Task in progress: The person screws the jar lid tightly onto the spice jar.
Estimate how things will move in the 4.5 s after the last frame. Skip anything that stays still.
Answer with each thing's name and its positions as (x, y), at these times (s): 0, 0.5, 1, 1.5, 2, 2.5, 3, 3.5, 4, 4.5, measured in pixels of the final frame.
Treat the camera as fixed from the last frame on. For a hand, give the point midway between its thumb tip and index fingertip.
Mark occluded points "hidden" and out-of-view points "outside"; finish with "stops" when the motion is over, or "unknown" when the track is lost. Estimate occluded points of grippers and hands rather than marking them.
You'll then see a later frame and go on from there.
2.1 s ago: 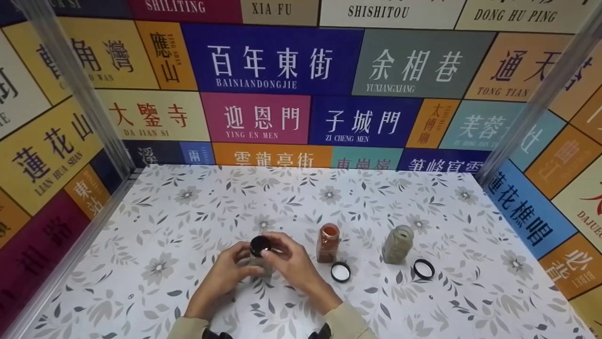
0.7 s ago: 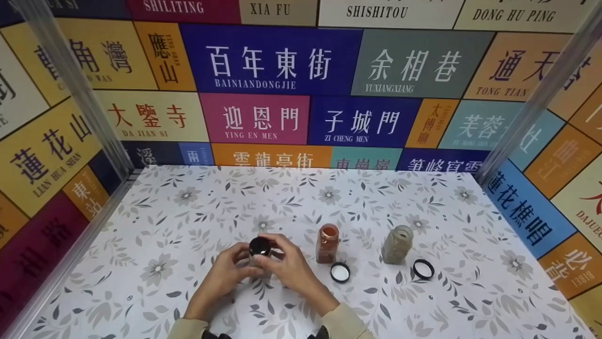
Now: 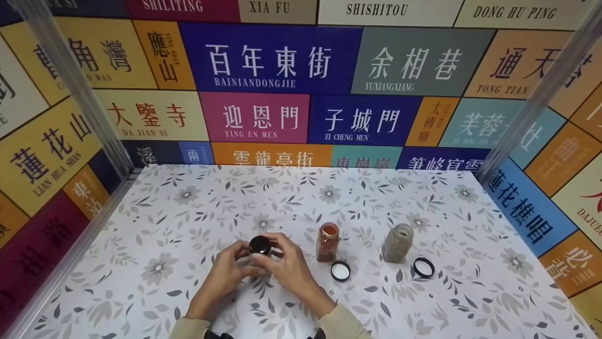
left hand: (268, 255) (268, 255) (270, 248) (273, 239) (287, 233) (308, 228) (323, 234) (329, 234) (333, 234) (334, 232)
right hand: (263, 240) (263, 241) (265, 237) (285, 226) (317, 216) (334, 217) (348, 222) (355, 231) (349, 244) (345, 255)

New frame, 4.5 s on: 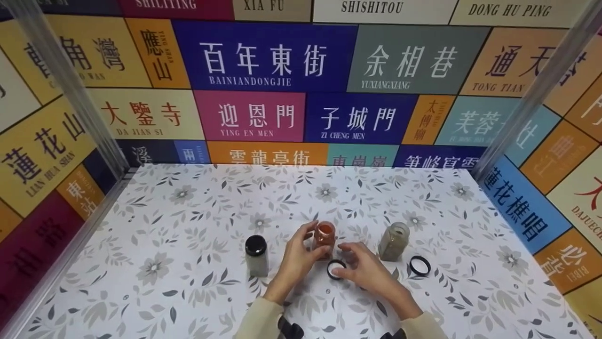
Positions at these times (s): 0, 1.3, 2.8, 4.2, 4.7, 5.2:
black jar lid: (336, 269) (338, 266) (345, 240) (328, 227) stops
right hand: (341, 254) (341, 263) (348, 235) (333, 221) (332, 224) (330, 226)

